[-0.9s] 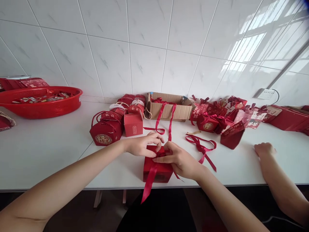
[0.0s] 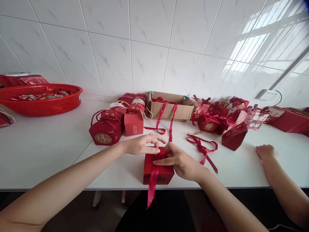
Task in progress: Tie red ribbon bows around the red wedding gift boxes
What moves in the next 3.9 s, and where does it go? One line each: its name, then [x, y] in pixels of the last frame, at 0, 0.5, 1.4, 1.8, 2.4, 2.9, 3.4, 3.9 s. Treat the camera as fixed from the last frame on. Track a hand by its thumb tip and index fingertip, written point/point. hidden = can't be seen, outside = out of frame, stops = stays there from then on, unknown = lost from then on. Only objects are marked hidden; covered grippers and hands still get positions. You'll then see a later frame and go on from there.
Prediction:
left hand: [159, 151]/[154, 154] [161, 150]/[155, 154] [165, 151]/[154, 151] [165, 152]/[154, 151] [166, 156]/[156, 154] [166, 158]/[161, 152] [163, 145]/[158, 154] [162, 150]/[155, 156]
right hand: [170, 161]/[153, 164] [170, 155]/[159, 154] [166, 149]/[169, 154] [168, 149]/[172, 154] [171, 148]/[174, 151] [172, 145]/[175, 153] [161, 155]/[161, 155] [160, 158]/[161, 161]

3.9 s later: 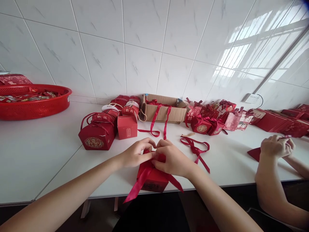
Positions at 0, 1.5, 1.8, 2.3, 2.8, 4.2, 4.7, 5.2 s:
red gift box with gold print: [153, 176] [153, 175] [154, 174] [153, 175] [154, 176] [159, 176] stops
red satin ribbon: [152, 162] [159, 161] [160, 160] [160, 160] [160, 161] [164, 159] stops
left hand: [157, 153]/[150, 159] [159, 159]/[152, 155] [160, 158]/[152, 155] [160, 158]/[153, 155] [160, 159]/[153, 156] [166, 163]/[158, 156] [166, 163]/[158, 157] [168, 156]/[158, 153]
right hand: [155, 161]/[155, 164] [164, 148]/[172, 155] [167, 148]/[168, 154] [170, 154]/[166, 148] [175, 162]/[168, 161] [167, 150]/[179, 157] [168, 150]/[180, 157] [168, 145]/[178, 155]

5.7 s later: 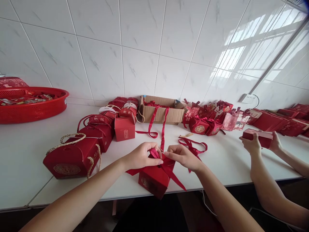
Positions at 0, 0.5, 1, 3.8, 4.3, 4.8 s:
red gift box with gold print: [156, 178] [154, 174] [183, 160] [226, 138] stops
red satin ribbon: [163, 161] [159, 160] [188, 146] [234, 133] stops
left hand: [163, 163]/[159, 159] [156, 148]/[154, 151] [144, 143]/[140, 140] unknown
right hand: [165, 153]/[175, 160] [187, 183]/[174, 150] [181, 166]/[191, 151] [213, 160]/[207, 155] [213, 160]/[208, 155] [207, 169]/[198, 161]

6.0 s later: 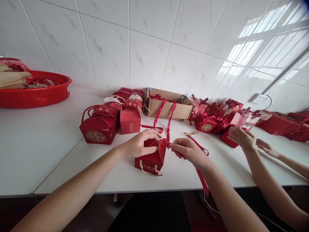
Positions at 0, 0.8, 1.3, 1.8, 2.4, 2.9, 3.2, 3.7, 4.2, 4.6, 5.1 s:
red satin ribbon: [196, 164] [187, 146] [189, 144] [173, 152] [172, 126] [167, 144] [162, 161] [162, 161] [163, 160] [164, 160] [132, 128]
looped red satin ribbon: [202, 148] [192, 155] [200, 147] [199, 147] stops
left hand: [158, 149]/[161, 146] [154, 140]/[153, 143] [154, 139]/[152, 142] [151, 135]/[151, 137] [150, 146]/[154, 140] [141, 136]/[142, 135] [139, 134]/[142, 130] [140, 135]/[141, 127] [142, 128]/[137, 132] [146, 131]/[139, 140] [91, 99]/[95, 106]
right hand: [168, 146]/[175, 154] [190, 147]/[191, 146] [211, 124]/[212, 130] [171, 133]/[164, 128] [199, 99]/[195, 102] [163, 123]/[162, 130] [152, 139]/[153, 147] [146, 140]/[151, 148] [147, 141]/[150, 145] [150, 135]/[151, 141] [166, 148]/[165, 145]

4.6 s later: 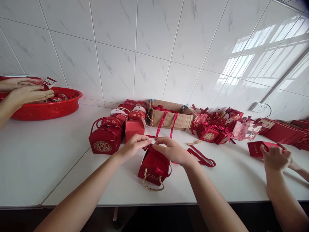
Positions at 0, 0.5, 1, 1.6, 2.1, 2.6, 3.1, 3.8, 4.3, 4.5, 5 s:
red satin ribbon: [169, 169] [139, 138] [141, 150] [143, 155] [145, 152] [145, 150] [153, 155] [155, 156] stops
left hand: [152, 140]/[145, 149] [105, 112]/[109, 118] [107, 143]/[112, 145] [93, 161]/[84, 167] [120, 169]/[129, 167] [133, 141]/[140, 137] [127, 151]/[134, 143] [129, 155]/[135, 146] [127, 153]/[134, 147] [125, 152]/[133, 145] [127, 158]/[134, 151]
right hand: [156, 144]/[156, 150] [170, 157]/[170, 154] [183, 157]/[179, 162] [180, 160]/[179, 165] [170, 172]/[170, 175] [181, 156]/[180, 156] [180, 161]/[180, 162] [180, 162]/[181, 166] [183, 163]/[185, 170] [183, 163]/[185, 169] [179, 165]/[181, 169]

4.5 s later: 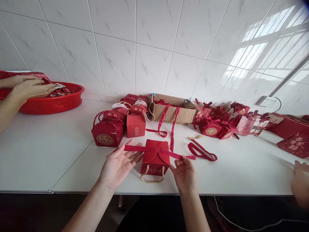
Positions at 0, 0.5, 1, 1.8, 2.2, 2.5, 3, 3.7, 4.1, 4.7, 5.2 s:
red gift box with gold rope handles: [156, 159] [156, 160] [155, 159] [154, 160] [155, 161] [155, 166] [158, 176] [156, 176] [155, 173] [155, 174] [160, 175]
red satin ribbon: [155, 150] [155, 151] [155, 150] [154, 150] [153, 147] [155, 147] [160, 146] [157, 148] [157, 146] [157, 146] [160, 147]
left hand: [126, 145]/[133, 138] [128, 151]/[135, 144] [126, 148]/[133, 141] [124, 147]/[131, 141] [119, 135]/[120, 140] [134, 121]/[136, 124] [163, 112]/[160, 115] [159, 106]/[154, 110] [156, 107]/[158, 101] [154, 105]/[160, 99] [156, 105]/[162, 96]
right hand: [183, 156]/[184, 162] [179, 158]/[181, 162] [182, 159]/[184, 163] [184, 154]/[186, 158] [194, 142]/[192, 143] [194, 127]/[193, 128] [196, 101]/[194, 117] [194, 101]/[187, 108] [193, 102]/[185, 104] [195, 98]/[187, 102] [195, 97]/[188, 102]

